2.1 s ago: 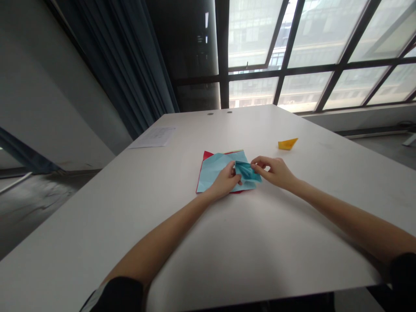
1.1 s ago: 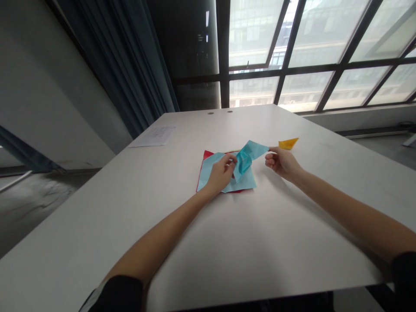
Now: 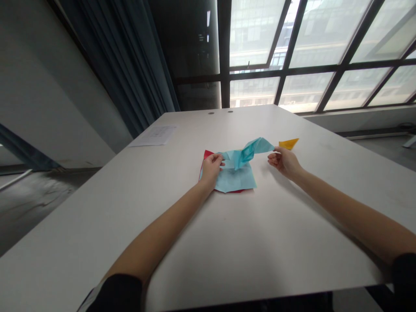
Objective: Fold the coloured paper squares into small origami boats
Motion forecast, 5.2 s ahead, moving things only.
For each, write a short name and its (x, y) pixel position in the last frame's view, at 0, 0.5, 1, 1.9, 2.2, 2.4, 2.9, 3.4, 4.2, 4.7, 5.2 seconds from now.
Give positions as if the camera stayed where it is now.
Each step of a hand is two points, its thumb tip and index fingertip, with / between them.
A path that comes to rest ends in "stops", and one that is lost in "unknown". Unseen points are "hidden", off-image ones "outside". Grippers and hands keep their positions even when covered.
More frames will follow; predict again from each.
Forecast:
light blue origami paper: (247, 153) (245, 158) (246, 171) (247, 167) (249, 164) (247, 162) (249, 163) (246, 161) (234, 176) stops
yellow origami paper: (289, 144) (289, 144) (289, 144) (289, 144) (289, 144) (289, 144) (289, 144) (289, 144) (289, 144) (286, 149) (250, 151)
left hand: (223, 156)/(223, 157) (222, 154)/(222, 156) (228, 157)/(227, 158) (234, 161)/(234, 162) (229, 157)/(230, 158) (224, 156)/(224, 157) (233, 154)/(226, 162) (222, 158)/(219, 160) (211, 181)/(199, 181) (232, 179)/(226, 179) (241, 156)/(237, 162)
right hand: (274, 149)/(275, 150) (274, 145)/(269, 149) (262, 173)/(250, 162) (257, 160)/(252, 162) (261, 154)/(260, 161) (265, 151)/(262, 152) (264, 148)/(260, 151) (267, 148)/(271, 151) (260, 151)/(262, 150) (282, 151)/(283, 150) (256, 167)/(247, 167)

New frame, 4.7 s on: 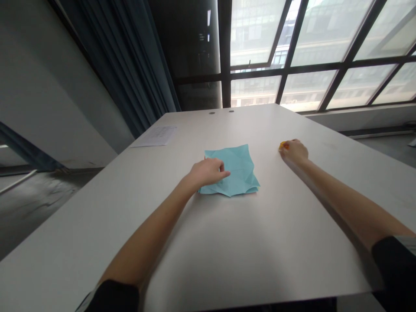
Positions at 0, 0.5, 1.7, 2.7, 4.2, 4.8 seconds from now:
yellow origami paper: (283, 145) (235, 135) (238, 142) (234, 146) hidden hidden
left hand: (230, 175)/(223, 176) (238, 152)/(235, 159) (237, 160)/(237, 161) (216, 149)/(216, 149) (225, 150)/(225, 149) (246, 162)/(233, 157)
right hand: (281, 148)/(282, 148) (253, 163)/(244, 164) (247, 160)/(251, 163) (257, 152)/(255, 152) (251, 167)/(242, 166) (250, 157)/(243, 157)

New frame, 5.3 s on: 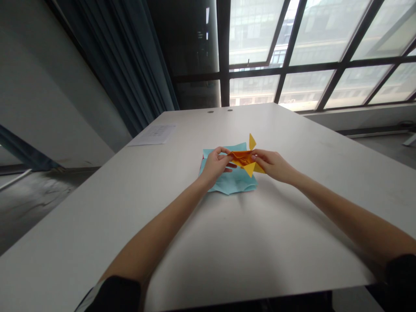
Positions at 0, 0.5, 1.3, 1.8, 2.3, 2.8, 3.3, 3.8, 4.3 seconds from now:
yellow origami paper: (245, 159) (248, 163) (239, 154) (234, 154) (240, 161) (254, 161) (258, 150) (250, 155) (245, 155)
left hand: (236, 155)/(230, 154) (237, 157)/(234, 161) (227, 155)/(223, 151) (222, 156)/(223, 151) (226, 155)/(226, 152) (244, 169)/(238, 162) (240, 164)/(235, 160) (241, 171)/(238, 171) (226, 153)/(227, 154)
right hand: (253, 158)/(247, 159) (251, 160)/(249, 163) (256, 149)/(254, 153) (255, 155)/(255, 157) (256, 160)/(254, 156) (261, 146)/(258, 147) (267, 144)/(261, 144) (263, 144)/(259, 144) (265, 147)/(262, 147)

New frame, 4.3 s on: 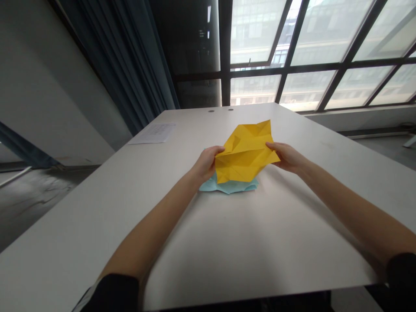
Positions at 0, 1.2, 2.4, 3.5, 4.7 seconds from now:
yellow origami paper: (246, 153) (230, 166) (226, 163) (227, 162) (223, 162)
left hand: (226, 150)/(227, 152) (208, 153)/(205, 153) (211, 158)/(207, 156) (214, 163)/(209, 163) (213, 157)/(211, 156)
right hand: (266, 145)/(262, 145) (253, 164)/(253, 154) (253, 167)/(243, 166) (247, 165)/(245, 166) (246, 165)/(244, 168)

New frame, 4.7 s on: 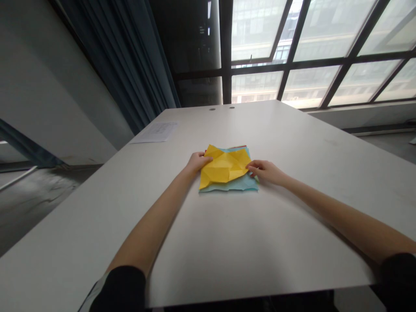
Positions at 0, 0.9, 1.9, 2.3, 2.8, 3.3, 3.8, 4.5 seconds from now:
yellow origami paper: (225, 166) (227, 168) (227, 166) (231, 167) (238, 174) stops
left hand: (214, 160)/(212, 158) (208, 156)/(211, 153) (215, 161)/(213, 151) (222, 164)/(226, 165) (235, 174)/(226, 161) unknown
right hand: (248, 168)/(246, 170) (249, 176)/(244, 166) (247, 180)/(242, 180) (243, 180)/(243, 180) (239, 182)/(235, 167) (241, 167)/(241, 156) (236, 167)/(234, 155) (239, 185)/(236, 163)

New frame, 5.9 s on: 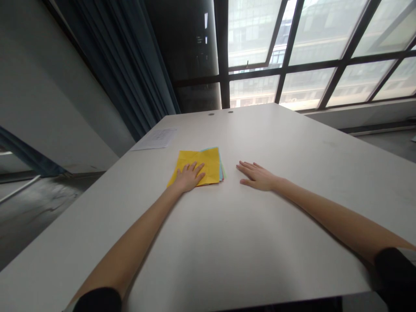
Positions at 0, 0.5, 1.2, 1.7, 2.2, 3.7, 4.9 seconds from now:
light blue origami paper: (220, 166) (197, 170) (164, 175) (164, 175) (164, 175) (164, 175) hidden
yellow origami paper: (197, 167) (175, 168) (146, 168) (146, 168) (146, 168) (146, 168) hidden
stack of coloured paper squares: (214, 183) (186, 184) (145, 185) (145, 185) (145, 185) (145, 185) hidden
right hand: (241, 182)/(237, 166) (242, 182)/(237, 168) (259, 172)/(250, 159) (260, 174)/(253, 162) (260, 174)/(252, 162) (258, 174)/(251, 162) (252, 174)/(246, 163)

